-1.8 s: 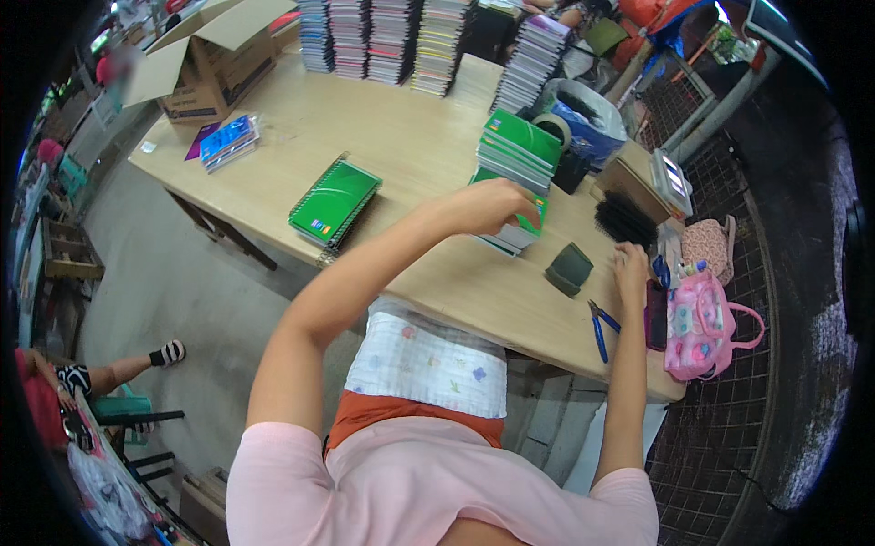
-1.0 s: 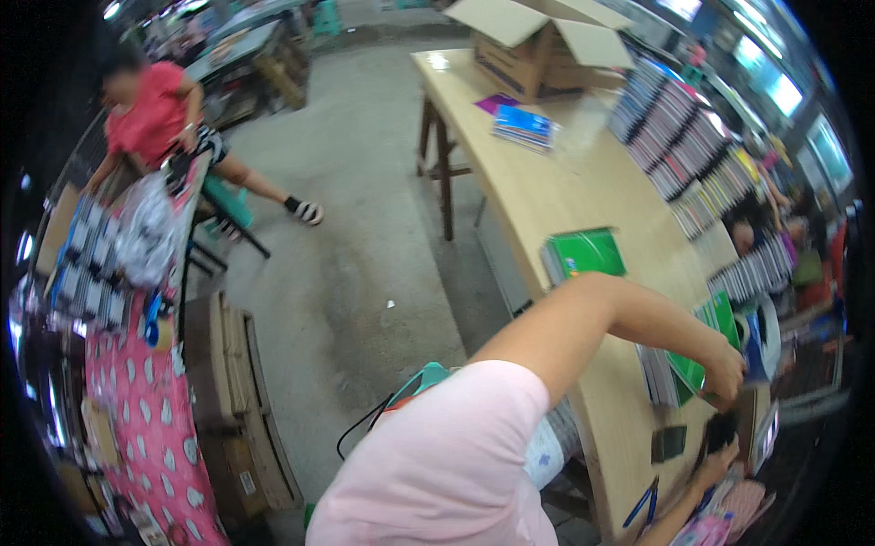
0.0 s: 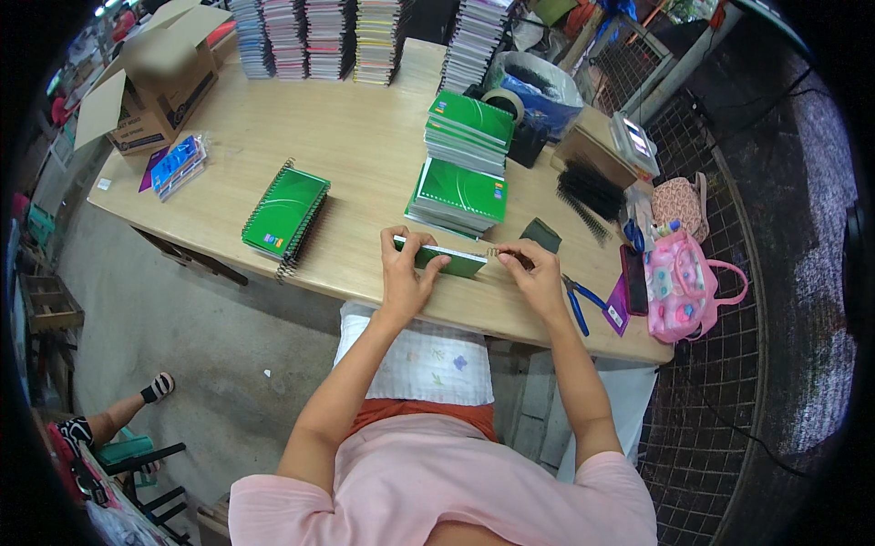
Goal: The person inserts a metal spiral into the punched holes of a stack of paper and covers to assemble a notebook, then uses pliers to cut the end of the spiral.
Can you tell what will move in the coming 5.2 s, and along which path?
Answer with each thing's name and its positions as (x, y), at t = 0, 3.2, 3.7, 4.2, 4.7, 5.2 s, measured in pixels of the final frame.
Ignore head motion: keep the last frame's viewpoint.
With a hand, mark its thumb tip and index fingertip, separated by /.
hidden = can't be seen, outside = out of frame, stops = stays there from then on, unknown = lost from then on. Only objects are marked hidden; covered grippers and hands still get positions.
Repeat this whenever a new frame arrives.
green notebook: (446, 258) (499, 285) (502, 289) (493, 281) (504, 296) (477, 284)
black spiral coil: (507, 254) (518, 266) (517, 270) (511, 259) (505, 253) (483, 256)
dark green rubber pad: (540, 236) hidden hidden (553, 220) (556, 232) (559, 246)
left hand: (444, 258)/(429, 244) (505, 276)/(487, 241) (487, 261)/(481, 245) (480, 255)/(478, 238) (498, 263)/(498, 247) (463, 264)/(461, 244)

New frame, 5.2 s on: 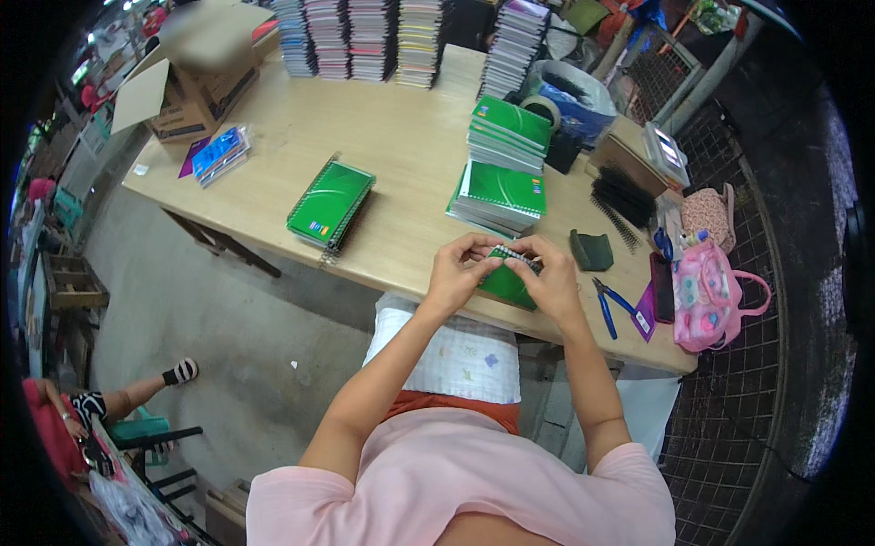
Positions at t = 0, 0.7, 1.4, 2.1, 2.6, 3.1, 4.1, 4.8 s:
green notebook: (507, 280) (492, 278) (480, 287) (332, 209) (331, 197) (328, 199) (318, 194) (318, 194)
green notebook: (505, 188) (505, 188) (505, 188) (505, 188) (505, 188) (505, 188) (505, 206) (506, 209)
black spiral coil: (515, 255) (509, 265) (499, 273) (378, 219) (308, 190) (307, 191) (301, 183) (301, 183)
black spiral coil: hidden hidden hidden hidden hidden hidden (607, 218) (614, 244)
blue-handled pliers: (608, 302) (614, 286) (496, 244) (582, 292) (590, 292) stops
left hand: (495, 261)/(495, 242) (472, 252)/(460, 211) (466, 254)/(446, 204) (371, 164)/(373, 171) (324, 137)/(332, 121) (318, 182)/(330, 166) (519, 219)/(542, 222) (491, 193)/(498, 178)
right hand: (508, 257)/(511, 250) (603, 299)/(618, 280) (507, 258)/(506, 232) (582, 300)/(589, 278) (482, 253)/(496, 212) (359, 165)/(387, 173) (615, 230)/(622, 224) (592, 252)/(607, 221)

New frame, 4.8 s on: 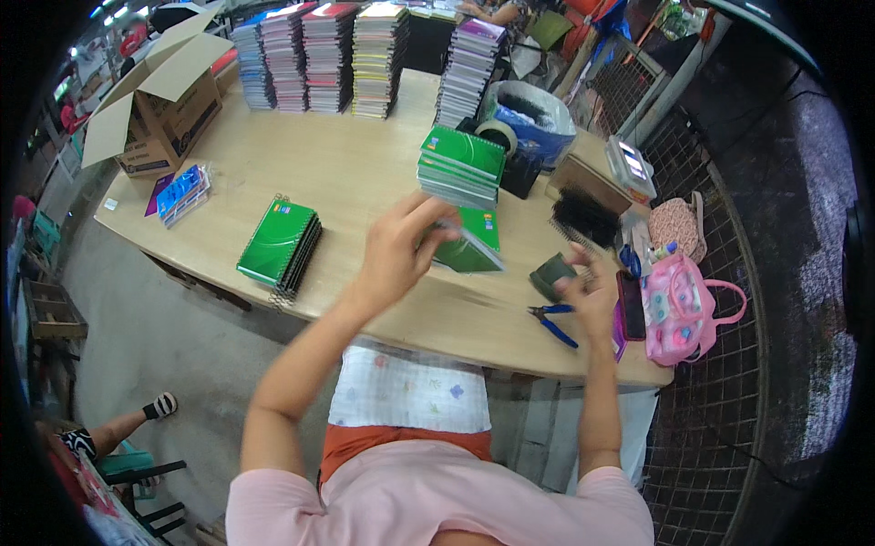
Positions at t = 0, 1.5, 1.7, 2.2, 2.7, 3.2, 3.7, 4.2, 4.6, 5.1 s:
green notebook: (466, 250) (452, 288) (451, 289) (457, 287) (459, 285) (456, 286) (457, 287) (462, 289) (474, 291) (479, 297)
black spiral coil: (580, 270) (514, 298) (511, 294) (501, 295) (501, 285) (492, 289) (490, 293) (503, 306) stops
dark green rubber pad: (551, 277) (551, 277) (551, 277) (551, 277) (551, 277) (551, 277) (551, 277) (548, 284) (548, 269) (528, 282)
left hand: (449, 236)/(455, 221) (452, 288)/(435, 276) (450, 290)/(435, 276) (452, 292)/(434, 276) (457, 290)/(437, 273) (459, 293)/(440, 278) (459, 296)/(440, 279) (463, 302)/(442, 280) (478, 301)/(454, 276) (483, 305)/(461, 278)
right hand: (558, 280)/(572, 247) (499, 300)/(496, 289) (494, 299)/(494, 287) (488, 297)/(490, 283) (487, 289)/(493, 271) (480, 294)/(482, 282) (473, 296)/(481, 280) (542, 286)/(544, 256) (544, 280)/(548, 257) (518, 285)/(515, 267)

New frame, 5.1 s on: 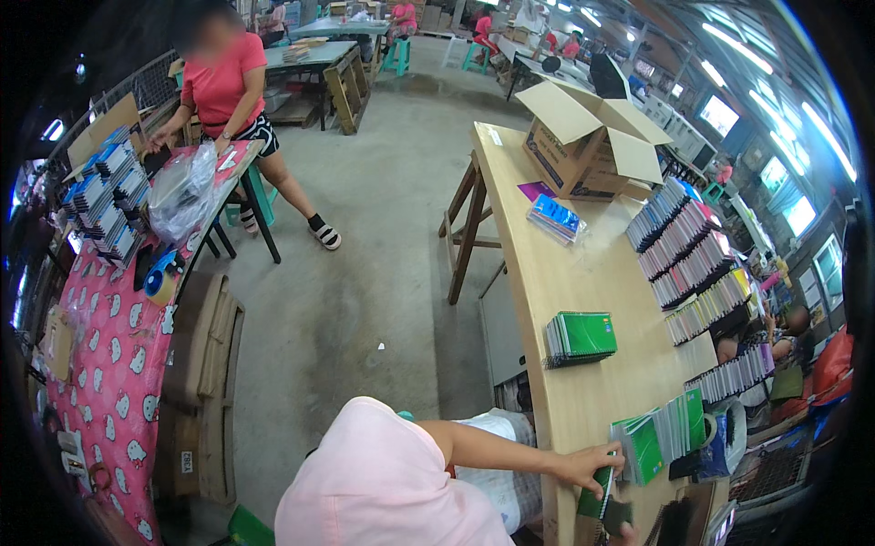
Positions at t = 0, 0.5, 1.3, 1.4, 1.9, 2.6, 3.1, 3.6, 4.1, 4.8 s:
green notebook: (595, 494) (590, 511) (583, 509) (584, 511) (592, 505) (585, 496) (585, 488) (622, 335) (591, 334) (596, 338)
green notebook: (645, 449) (645, 449) (645, 449) (645, 449) (645, 449) (645, 449) (645, 449) (645, 449) (645, 449) (631, 460)
black spiral coil: (603, 516) (594, 533) (584, 527) (586, 524) (611, 507) (605, 496) (604, 489) (630, 313) (597, 316) (605, 322)
blue-handled pliers: outside outside outside outside outside (641, 501) (654, 466) (664, 511) (631, 530) (666, 528)
dark green rubber pad: (617, 519) (606, 527) (603, 502) (603, 499) (627, 535) (636, 537) (643, 538) stops
left hand: (596, 499)/(611, 474) (589, 515)/(609, 488) (590, 483)/(600, 477) (590, 483)/(600, 477) (602, 480)/(624, 454) (601, 468)/(624, 425) (602, 461)/(621, 416) (597, 321)/(611, 304) (569, 318)/(580, 299) (635, 472)/(638, 488)
right hand: (617, 512)/(626, 503) (623, 526)/(618, 510) (610, 507)/(605, 503) (612, 507)/(607, 502) (615, 541)/(641, 540) (615, 514)/(642, 502) (625, 486)/(636, 472) (619, 538)/(639, 528) outside/(606, 544) (645, 530)/(652, 531)

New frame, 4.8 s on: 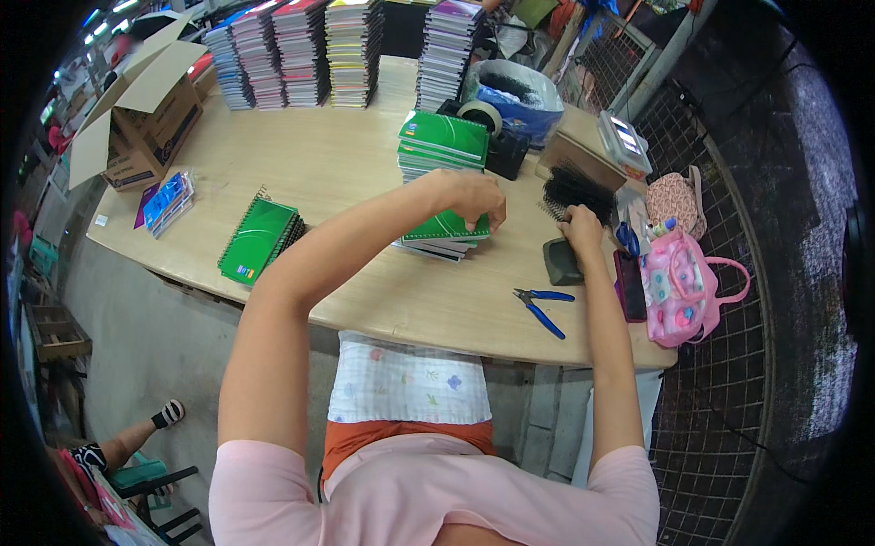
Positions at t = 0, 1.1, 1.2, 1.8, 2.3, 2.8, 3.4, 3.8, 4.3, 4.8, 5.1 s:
green notebook: (451, 224) (431, 293) (432, 293) (433, 293) (434, 292) (435, 294) (431, 299) (446, 306) (463, 311) stops
black spiral coil: (558, 213) (499, 288) (503, 291) (500, 292) (488, 290) (490, 291) (494, 302) (521, 339) (507, 325) stops
dark green rubber pad: (562, 261) (562, 261) (562, 261) (562, 261) (562, 261) (562, 261) (552, 244) (496, 306) (483, 291) stops
left hand: (467, 230)/(491, 232) (430, 292)/(416, 279) (431, 291)/(417, 278) (431, 291)/(416, 280) (432, 291)/(417, 279) (433, 294)/(417, 284) (448, 305)/(413, 286) (465, 315)/(434, 288) (473, 318)/(439, 287) (459, 309)/(435, 278) (430, 294)/(428, 283)
right hand: (561, 226)/(567, 217) (490, 290)/(483, 281) (489, 291)/(482, 284) (481, 302)/(480, 290) (466, 299)/(471, 286) (505, 269)/(511, 253) (537, 247)/(557, 237) (512, 291)/(487, 292) (495, 290)/(488, 293) (491, 286)/(483, 283) (491, 289)/(480, 290)

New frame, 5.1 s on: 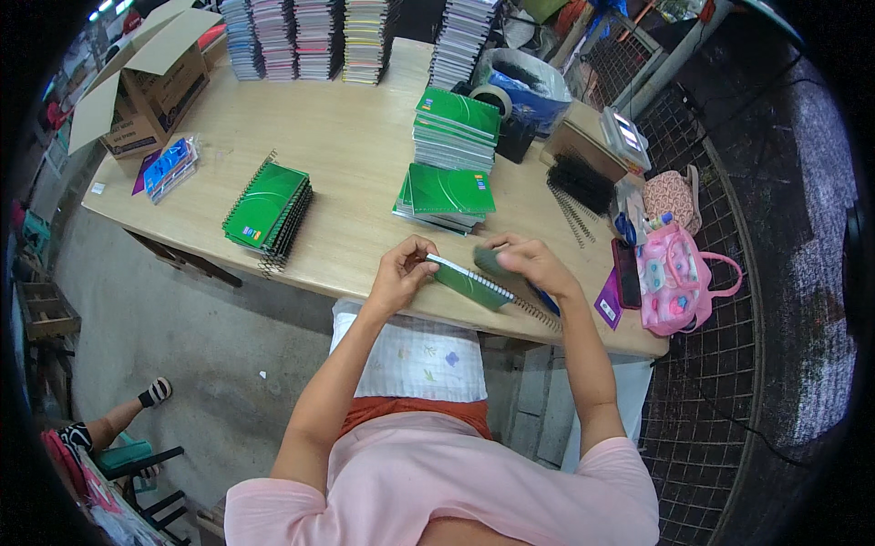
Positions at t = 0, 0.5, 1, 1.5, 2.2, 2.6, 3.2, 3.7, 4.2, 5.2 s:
green notebook: (469, 283) (477, 282) (480, 281) (460, 282) (427, 285) (416, 290) (276, 209) (271, 199) stops
black spiral coil: (514, 299) (503, 292) (496, 284) (474, 267) (447, 270) (439, 275) (327, 226) (248, 192) stops
blue-handled pliers: (547, 299) (547, 299) (547, 299) (547, 299) (437, 244) (411, 246) (509, 289) stops
dark green rubber pad: (492, 261) (480, 266) (468, 255) (549, 242) stops
left hand: (436, 266)/(435, 255) (444, 268)/(442, 255) (447, 272)/(439, 247) (435, 261)/(415, 218) (405, 259)/(379, 214) (395, 259)/(370, 215) (302, 156)/(307, 157) (227, 140)/(244, 126) (232, 166)/(270, 162) (453, 192)/(470, 181)
right hand: (499, 262)/(486, 264) (487, 265)/(477, 264) (473, 255)/(465, 255) (541, 260)/(555, 232) (465, 261)/(455, 219) (440, 251)/(427, 225) (512, 302)/(514, 276) (412, 271)/(423, 226) (298, 167)/(328, 171) (543, 251)/(541, 243)

